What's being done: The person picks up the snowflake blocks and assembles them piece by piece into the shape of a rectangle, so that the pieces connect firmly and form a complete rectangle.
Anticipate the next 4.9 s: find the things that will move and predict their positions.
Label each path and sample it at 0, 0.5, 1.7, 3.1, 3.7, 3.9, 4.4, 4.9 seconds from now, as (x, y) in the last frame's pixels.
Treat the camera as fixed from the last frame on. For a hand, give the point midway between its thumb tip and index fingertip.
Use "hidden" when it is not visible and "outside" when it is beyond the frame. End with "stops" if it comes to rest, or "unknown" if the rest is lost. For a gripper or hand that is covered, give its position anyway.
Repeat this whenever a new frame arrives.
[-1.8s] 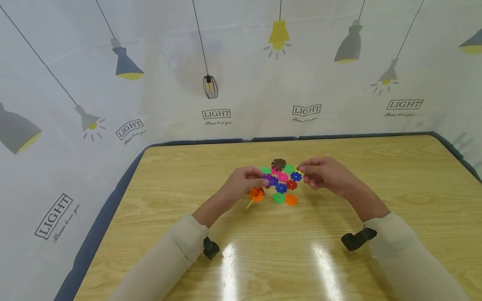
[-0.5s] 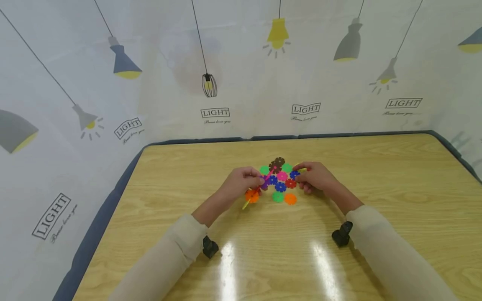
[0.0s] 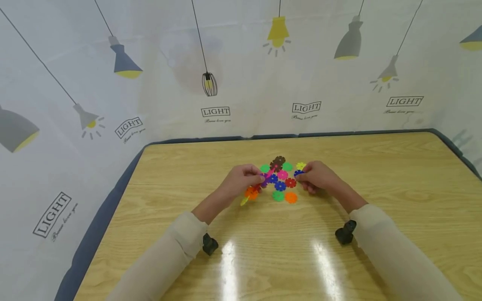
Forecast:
multicolored chain of snowflake blocks: (263, 181) (261, 181) (266, 179) (265, 184) (259, 189) (259, 190) (258, 193) (258, 194)
blue snowflake block: (299, 174) (303, 169) (293, 173) (285, 168) (261, 160) (252, 162) (250, 167) (250, 169)
right hand: (297, 179) (300, 170) (292, 173) (285, 168) (287, 167) (288, 171) (288, 178) (289, 184)

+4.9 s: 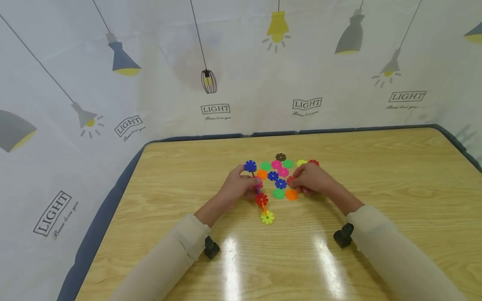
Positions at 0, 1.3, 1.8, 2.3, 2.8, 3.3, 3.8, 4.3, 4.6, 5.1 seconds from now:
multicolored chain of snowflake blocks: (259, 191) (259, 180) (261, 178) (262, 178) (263, 178) (264, 178) (258, 183) (257, 191) (257, 194) (258, 196)
blue snowflake block: (250, 166) (254, 155) (258, 157) (262, 157) (264, 158) (265, 158) (246, 159) (246, 166) (246, 169) (248, 171)
red snowflake block: (291, 181) (287, 162) (276, 160) (275, 157) (274, 157) (275, 160) (255, 155) (254, 162) (254, 165) (256, 168)
left hand: (258, 174) (259, 160) (262, 158) (264, 158) (265, 159) (265, 159) (251, 160) (249, 167) (249, 170) (251, 171)
right hand: (289, 181) (285, 166) (276, 162) (274, 160) (273, 161) (273, 160) (284, 160) (285, 166) (283, 168) (280, 170)

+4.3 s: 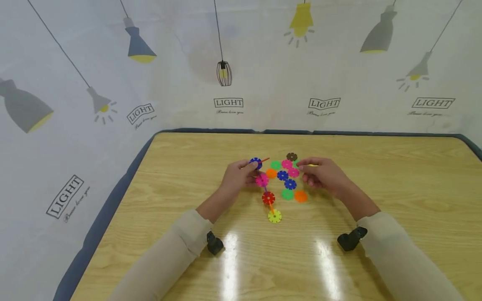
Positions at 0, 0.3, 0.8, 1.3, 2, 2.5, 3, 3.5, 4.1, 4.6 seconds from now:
blue snowflake block: (256, 163) (256, 166) (257, 168) (260, 169) (264, 165) (267, 164) (270, 166) (267, 166) (258, 164) (259, 166)
red snowflake block: (265, 160) (265, 163) (266, 166) (270, 167) (274, 162) (277, 161) (279, 165) (276, 165) (268, 162) (269, 164)
pink snowflake block: (294, 173) (294, 173) (292, 173) (294, 174) (296, 165) (289, 164) (288, 166) (286, 164) (277, 162) (277, 163)
left hand: (259, 164) (259, 167) (260, 169) (262, 169) (266, 165) (269, 165) (272, 167) (268, 167) (261, 165) (261, 167)
right hand: (296, 166) (293, 168) (290, 170) (291, 172) (294, 166) (290, 165) (290, 166) (291, 164) (315, 155) (322, 158)

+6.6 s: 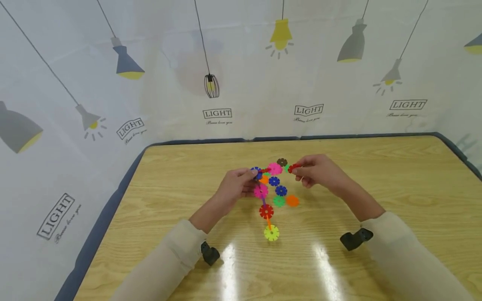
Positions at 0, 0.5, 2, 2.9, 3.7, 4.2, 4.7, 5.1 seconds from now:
multicolored chain of snowflake blocks: (264, 201) (265, 203) (268, 209) (268, 207) (265, 211) stops
blue snowflake block: (257, 173) (258, 174) (261, 181) (258, 181) (252, 190) stops
pink snowflake block: (275, 169) (276, 170) (279, 174) (276, 173) (264, 177) stops
red snowflake block: (294, 167) (288, 169) (289, 171) (286, 170) (272, 174) stops
orange snowflake block: (292, 201) (292, 201) (292, 201) (292, 201) (292, 201) (292, 201) (293, 200) (291, 184)
left hand: (258, 174) (259, 175) (264, 179) (262, 177) (263, 179) stops
right hand: (291, 171) (286, 173) (286, 174) (283, 174) (286, 181) (290, 196) (293, 199) (289, 184)

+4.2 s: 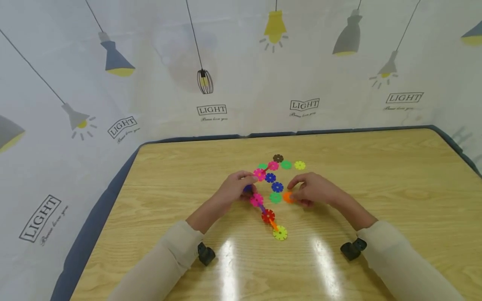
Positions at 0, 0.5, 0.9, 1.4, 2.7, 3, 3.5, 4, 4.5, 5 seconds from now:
multicolored chain of snowflake blocks: (262, 208) (264, 210) (264, 210) (264, 211) (262, 210) (258, 213) (250, 210) (258, 207) (260, 211) (265, 207)
blue snowflake block: (248, 188) (250, 190) (250, 189) (253, 190) hidden hidden (244, 188) (240, 190) (238, 195) (240, 204)
pink snowflake block: (259, 175) (262, 176) (262, 176) (265, 178) (266, 179) (264, 176) (256, 177) (247, 175) (245, 180) (241, 186)
red snowflake block: (267, 171) (269, 171) (270, 171) (275, 173) (274, 175) (271, 172) (264, 175) (253, 169) (248, 171) (240, 177)
orange snowflake block: (288, 197) (290, 197) (288, 180) (285, 170) (281, 172) (278, 168) (273, 172) (260, 162) (253, 163) (241, 168)
left hand: (258, 177) (260, 179) (260, 179) (261, 180) (265, 177) (262, 177) (255, 175) (249, 173) (246, 177) (241, 174)
right hand: (287, 192) (289, 195) (286, 181) (285, 172) (283, 176) (279, 170) (282, 171) (277, 185) (275, 188) (276, 198)

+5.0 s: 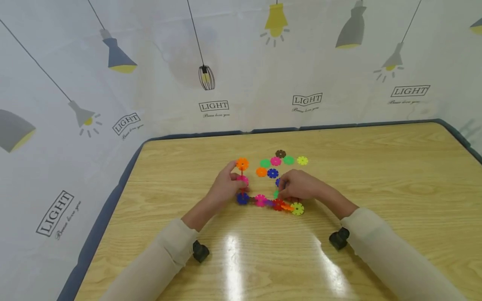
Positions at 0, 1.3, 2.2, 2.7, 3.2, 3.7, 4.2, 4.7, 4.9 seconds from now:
multicolored chain of snowflake blocks: (267, 202) (269, 205) (273, 197) (274, 193) (275, 193) (275, 192) (276, 196) stops
blue snowflake block: (242, 199) (244, 202) (248, 196) (251, 189) (252, 189) (253, 189) (251, 195) (252, 200) (252, 201)
pink snowflake block: (243, 181) (244, 186) (245, 181) (249, 176) (252, 177) (253, 178) (249, 181) (249, 185) (250, 187)
green snowflake block: (276, 194) (280, 193) (281, 170) (266, 166) (259, 167) (259, 169) stops
left hand: (243, 169) (249, 173) (249, 169) (251, 165) (253, 165) (254, 168) (251, 171) stops
right hand: (278, 193) (278, 192) (281, 173) (267, 168) (262, 168) (259, 169) (273, 161) (284, 169) (282, 175)

